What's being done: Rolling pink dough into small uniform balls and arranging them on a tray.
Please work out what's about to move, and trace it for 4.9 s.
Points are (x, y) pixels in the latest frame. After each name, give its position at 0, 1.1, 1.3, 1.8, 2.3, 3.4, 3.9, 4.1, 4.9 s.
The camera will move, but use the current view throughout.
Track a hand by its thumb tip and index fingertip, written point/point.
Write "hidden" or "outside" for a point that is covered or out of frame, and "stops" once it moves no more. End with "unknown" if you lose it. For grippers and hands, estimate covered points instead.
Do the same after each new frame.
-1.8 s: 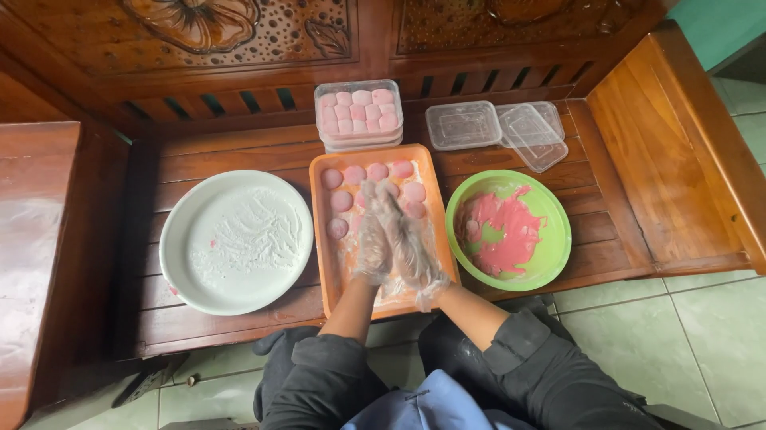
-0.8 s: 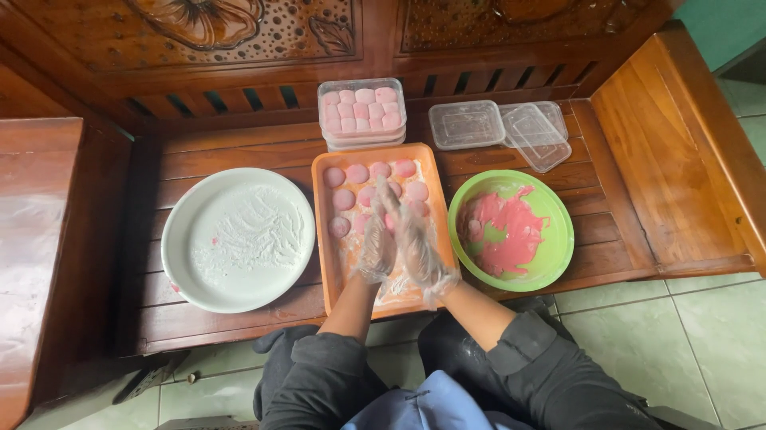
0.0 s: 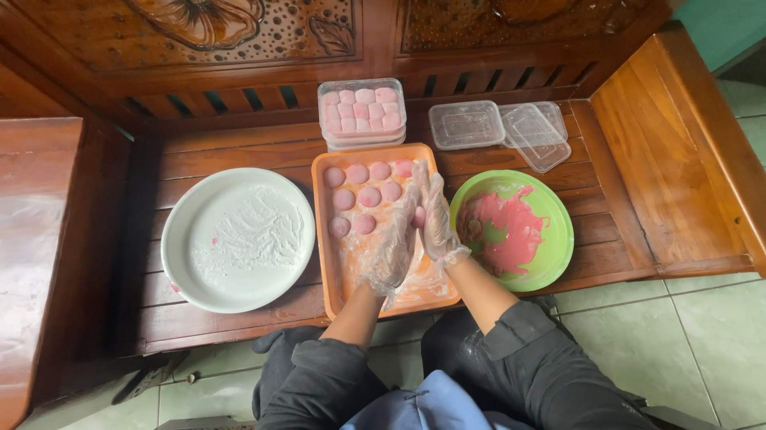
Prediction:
small pink dough ball: (419, 216) (408, 220) (414, 222) (414, 221) (414, 220) (409, 220) (402, 226) (400, 226) (392, 229)
left hand: (408, 225)/(382, 217) (351, 219)/(361, 205) (354, 199)/(372, 189) (357, 178)/(388, 178) (381, 189)/(398, 173) (386, 212)/(391, 195) (399, 214)/(392, 191) (376, 205)/(368, 178) (385, 219)/(375, 197)
right hand: (435, 175)/(417, 164) (413, 190)/(398, 183) (418, 180)/(398, 179) (407, 225)/(385, 206) (426, 185)/(414, 168) (406, 191)/(401, 188) (408, 193)/(395, 184) (375, 245)/(374, 208) (383, 207)/(377, 207)

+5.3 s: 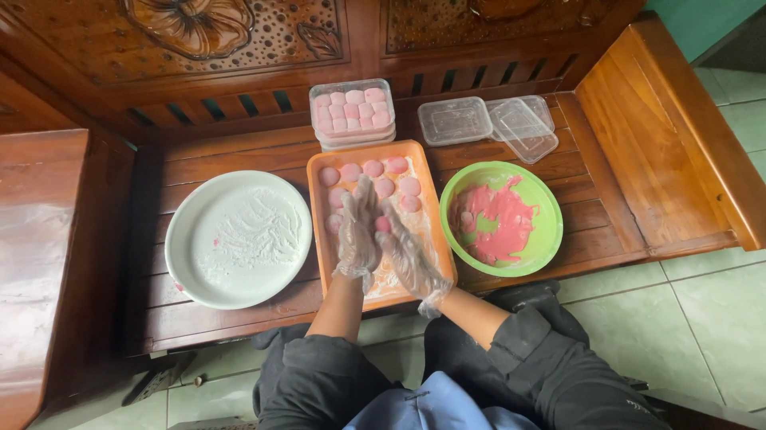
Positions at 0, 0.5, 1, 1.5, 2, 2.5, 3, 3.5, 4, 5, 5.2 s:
small pink dough ball: (382, 223) (399, 221) (394, 236) (390, 247) (390, 244) (389, 240) (388, 236) (387, 242) hidden hidden (395, 245)
left hand: (348, 213)/(351, 188) (353, 213)/(357, 188) (312, 198)/(319, 182) (295, 204)/(304, 191) (290, 196)/(301, 181) stops
right hand: (375, 232)/(379, 198) (391, 191)/(387, 185) (384, 226)/(385, 212) (398, 251)/(392, 246) (394, 260)/(401, 265) (389, 271)/(387, 258) (387, 258)/(386, 254) (392, 237)/(384, 228) (406, 233)/(402, 226) (379, 282)/(375, 261) (385, 236)/(387, 230)

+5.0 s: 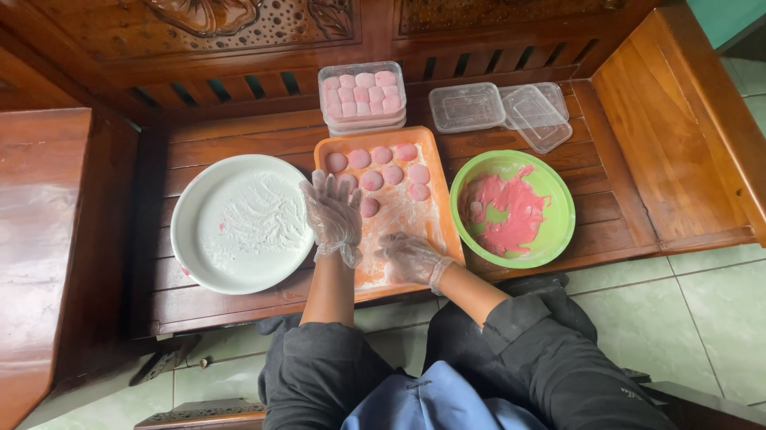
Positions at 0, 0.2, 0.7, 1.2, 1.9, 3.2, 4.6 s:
small pink dough ball: hidden (401, 237) hidden hidden (395, 194) stops
right hand: (383, 274)/(380, 253) (391, 227)/(392, 222) (409, 223)/(414, 216) (405, 205)/(406, 201) (494, 198)/(488, 193) (514, 209)/(519, 210) (489, 201)/(490, 200)

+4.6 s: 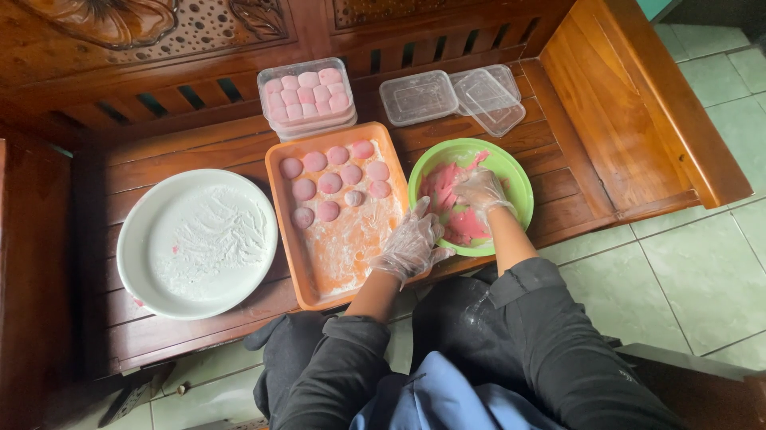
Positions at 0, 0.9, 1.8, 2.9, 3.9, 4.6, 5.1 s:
stretchy piece of pink dough: hidden hidden hidden hidden hidden (475, 159) (403, 176)
left hand: (448, 256)/(439, 235) (450, 256)/(439, 237) (448, 256)/(438, 237) (450, 259)/(436, 238) (450, 258)/(437, 236) (453, 257)/(444, 236) (413, 191)/(395, 157)
right hand: (453, 192)/(454, 190) (452, 211)/(448, 209) (454, 200)/(455, 201) (439, 206)/(435, 208) (459, 194)/(462, 195) (474, 163)/(474, 155) (409, 183)/(407, 164)

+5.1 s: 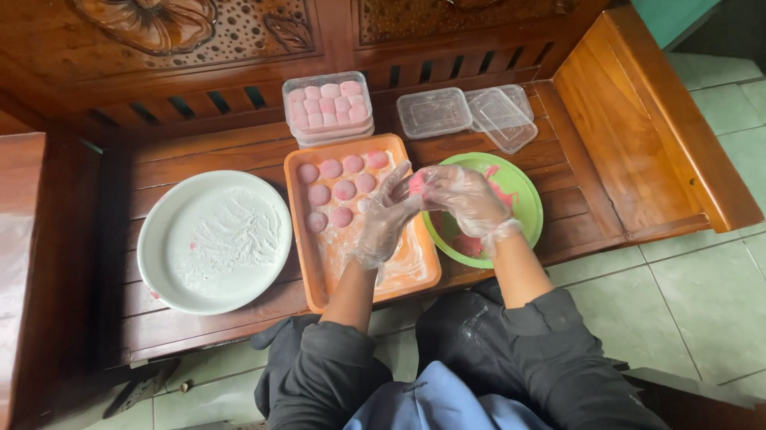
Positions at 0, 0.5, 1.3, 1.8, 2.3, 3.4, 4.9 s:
stretchy piece of pink dough: (416, 183) (398, 186) (466, 160) hidden hidden (382, 199) (373, 206)
left hand: (426, 197)/(410, 165) (401, 191)/(390, 175) (426, 202)/(411, 178) (456, 266)/(454, 240) (456, 266)/(449, 246) (412, 204)/(394, 182) (382, 196)/(374, 199)
right hand: (423, 190)/(422, 171) (412, 179)/(402, 171) (452, 179)/(455, 167) (474, 200)/(478, 197) (465, 210)/(468, 214) (425, 207)/(397, 191) (363, 207)/(376, 202)

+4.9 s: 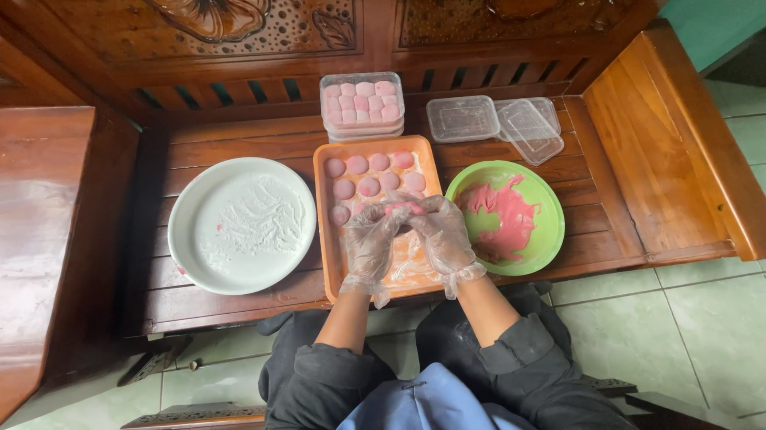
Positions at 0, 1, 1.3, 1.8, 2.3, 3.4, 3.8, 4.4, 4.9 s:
stretchy piece of pink dough: (403, 209) (415, 184) (421, 172) (402, 177) (384, 181) (419, 187) (414, 184) (413, 169) (404, 187)
left hand: (414, 200)/(404, 202) (370, 183)/(355, 194) (366, 178)/(360, 193) (388, 181)/(391, 177) (392, 185)/(378, 174) (389, 189)/(384, 194) (367, 179)/(368, 182) (364, 182)/(369, 178) (412, 197)/(393, 175)
right hand: (394, 209)/(407, 205) (461, 177)/(459, 169) (475, 171)/(469, 163) (407, 206)/(396, 190) (405, 220)/(394, 205) (443, 178)/(462, 153) (463, 174)/(465, 157) (494, 159)/(459, 157) (441, 193)/(421, 172)

